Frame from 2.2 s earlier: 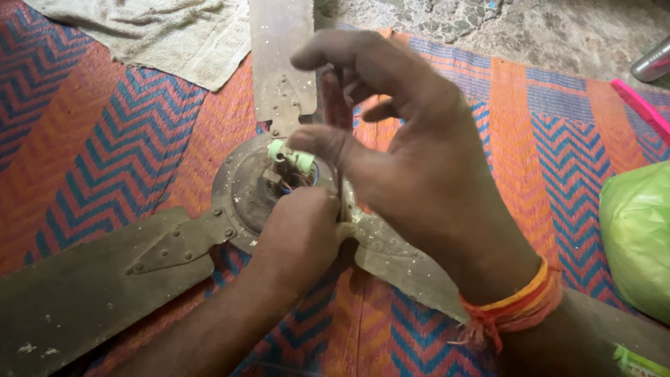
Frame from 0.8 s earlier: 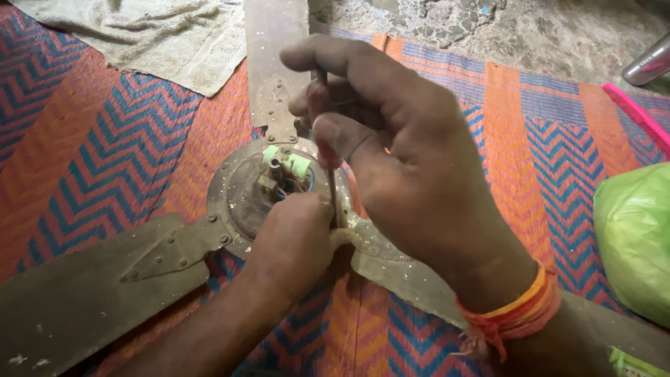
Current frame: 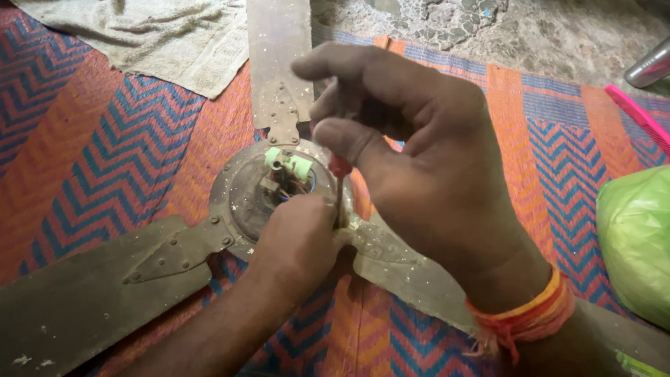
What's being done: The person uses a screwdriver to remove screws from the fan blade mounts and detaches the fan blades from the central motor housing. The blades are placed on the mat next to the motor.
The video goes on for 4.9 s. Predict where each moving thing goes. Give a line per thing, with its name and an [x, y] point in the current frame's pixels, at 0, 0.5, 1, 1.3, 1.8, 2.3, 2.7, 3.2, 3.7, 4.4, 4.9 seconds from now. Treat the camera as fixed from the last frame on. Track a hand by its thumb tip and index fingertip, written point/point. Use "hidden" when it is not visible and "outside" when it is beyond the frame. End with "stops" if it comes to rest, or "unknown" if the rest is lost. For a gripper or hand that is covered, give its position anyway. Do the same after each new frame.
red-handled screwdriver: [340, 163] [349, 159] [348, 147] [348, 154] [345, 147] [360, 145] [434, 123] [419, 219] [416, 216] [411, 218] [407, 218]
left hand: [350, 235]/[336, 230] [348, 233]/[334, 228] [349, 233]/[337, 226] [347, 232]/[337, 230] [346, 233]/[338, 234] [349, 232]/[341, 220] [344, 253]/[345, 237] [343, 254]/[333, 255] [323, 306]/[323, 298] [349, 259]/[340, 281] [356, 270]/[357, 267]
right hand: [324, 139]/[306, 75] [331, 142]/[322, 68] [311, 148]/[305, 55] [339, 132]/[329, 50] [318, 140]/[316, 57] [360, 118]/[354, 42] [440, 47]/[440, 34] [385, 126]/[372, 100] [382, 117]/[371, 85] [376, 117]/[364, 82] [372, 115]/[360, 79]

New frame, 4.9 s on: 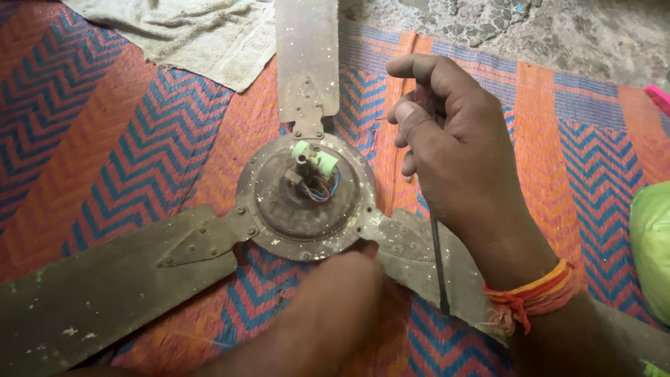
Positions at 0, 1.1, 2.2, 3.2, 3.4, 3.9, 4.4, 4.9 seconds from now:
red-handled screwdriver: [433, 215] [285, 177] hidden hidden hidden hidden hidden hidden
left hand: [377, 265]/[378, 263] [297, 236]/[288, 235] [249, 186]/[261, 185] [272, 212]/[254, 138] [269, 206]/[260, 149] [255, 182]/[268, 141] [272, 212]/[281, 183] [239, 148]/[251, 140]
right hand: [402, 109]/[390, 72] [282, 150]/[284, 80] [160, 166]/[100, 67] [151, 167]/[107, 88] [126, 157]/[86, 88] [126, 166]/[70, 79] [128, 113]/[122, 140] [111, 103]/[135, 161]

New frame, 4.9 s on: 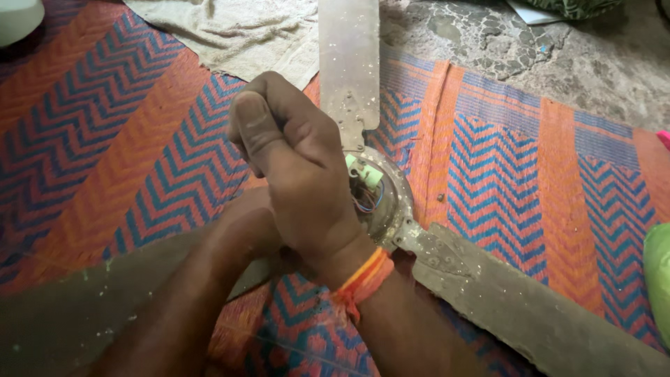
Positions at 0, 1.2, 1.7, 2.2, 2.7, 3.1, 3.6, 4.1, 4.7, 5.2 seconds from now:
red-handled screwdriver: hidden hidden [272, 171] hidden hidden hidden hidden [285, 178] [274, 179] [274, 178]
left hand: [301, 150]/[306, 143] [308, 165]/[325, 149] [311, 165]/[328, 147] [311, 169]/[328, 147] [317, 169]/[334, 145] [322, 173]/[340, 147] [317, 169]/[335, 144] [317, 172]/[332, 143] [317, 175]/[333, 145] [320, 182]/[334, 148]
right hand: [246, 100]/[246, 152] [259, 163]/[225, 102] [231, 169]/[220, 104] [279, 188]/[257, 117] [272, 169]/[261, 110] [262, 152]/[252, 101] [254, 161]/[227, 101] [244, 169]/[231, 127] [218, 180]/[228, 121] [244, 146]/[222, 96]

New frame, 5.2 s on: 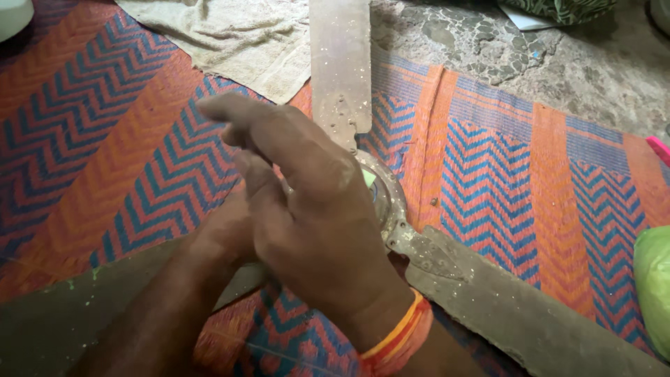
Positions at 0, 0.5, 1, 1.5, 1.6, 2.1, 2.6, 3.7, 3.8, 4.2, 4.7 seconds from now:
red-handled screwdriver: [265, 186] [265, 186] [267, 185] [269, 183] [270, 183] [271, 180] [272, 178] [268, 163] [270, 168] [281, 158] [271, 162]
left hand: [312, 188]/[327, 152] [314, 189]/[327, 151] [317, 194]/[328, 153] [320, 197]/[329, 153] [320, 200]/[330, 153] [325, 205]/[334, 156] [328, 212]/[337, 162] [327, 227]/[333, 165] [318, 224]/[322, 183] [312, 236]/[308, 200] [325, 219]/[332, 185]
right hand: [234, 154]/[210, 102] [226, 178]/[221, 109] [240, 158]/[218, 102] [242, 152]/[216, 86] [226, 171]/[220, 102] [245, 153]/[226, 101] [242, 181]/[243, 99] [258, 175]/[226, 96] [267, 164]/[231, 87] [282, 158]/[254, 74] [246, 170]/[241, 94]

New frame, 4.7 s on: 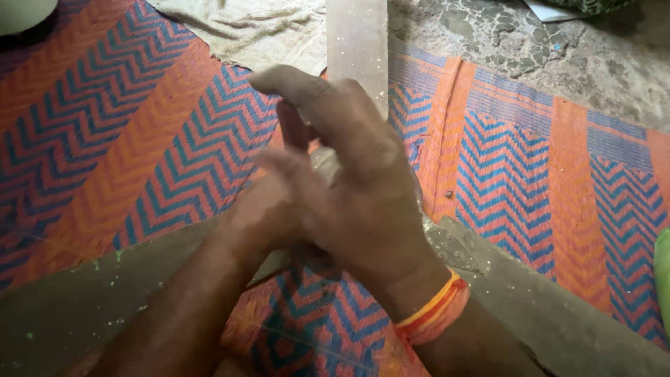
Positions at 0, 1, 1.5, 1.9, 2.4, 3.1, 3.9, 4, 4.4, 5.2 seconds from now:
red-handled screwdriver: [298, 150] [293, 156] [323, 148] [357, 135] [407, 144] [397, 215] [357, 149] [355, 147] [332, 129] [284, 142]
left hand: [342, 211]/[349, 178] [349, 221]/[349, 190] [318, 240]/[307, 214] [323, 251]/[305, 233] [315, 173]/[311, 171] [333, 204]/[324, 197] [315, 256]/[318, 251] [314, 239]/[318, 241] [309, 224]/[309, 213] [288, 194]/[287, 192]
right hand: [274, 157]/[273, 82] [261, 164]/[255, 85] [325, 128]/[336, 47] [372, 101]/[406, 22] [416, 98]/[411, 40] [369, 129]/[357, 124] [360, 88]/[357, 52] [358, 85]/[354, 51] [329, 69]/[334, 36] [256, 118]/[254, 55]

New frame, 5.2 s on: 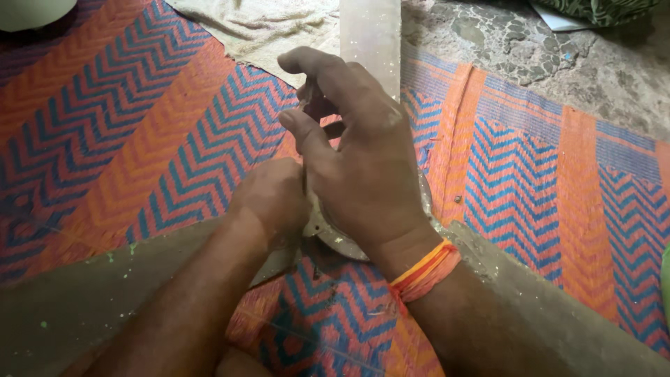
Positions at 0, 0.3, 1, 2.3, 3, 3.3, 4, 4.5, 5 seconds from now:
red-handled screwdriver: [308, 141] [309, 120] [306, 121] [310, 146] [303, 146] [294, 148] [299, 140] [297, 135] [296, 125]
left hand: [300, 194]/[299, 191] [301, 188]/[298, 188] [311, 192]/[314, 181] [314, 219]/[306, 207] [313, 222]/[311, 197] [317, 218]/[313, 206] [310, 214]/[308, 198] [313, 216]/[310, 196] [322, 217]/[319, 192]
right hand: [282, 117]/[285, 56] [280, 115]/[282, 56] [267, 126]/[281, 75] [285, 111]/[289, 98] [282, 97]/[267, 68] [284, 124]/[269, 65] [286, 119]/[274, 59] [292, 107]/[277, 43] [270, 108]/[259, 58]

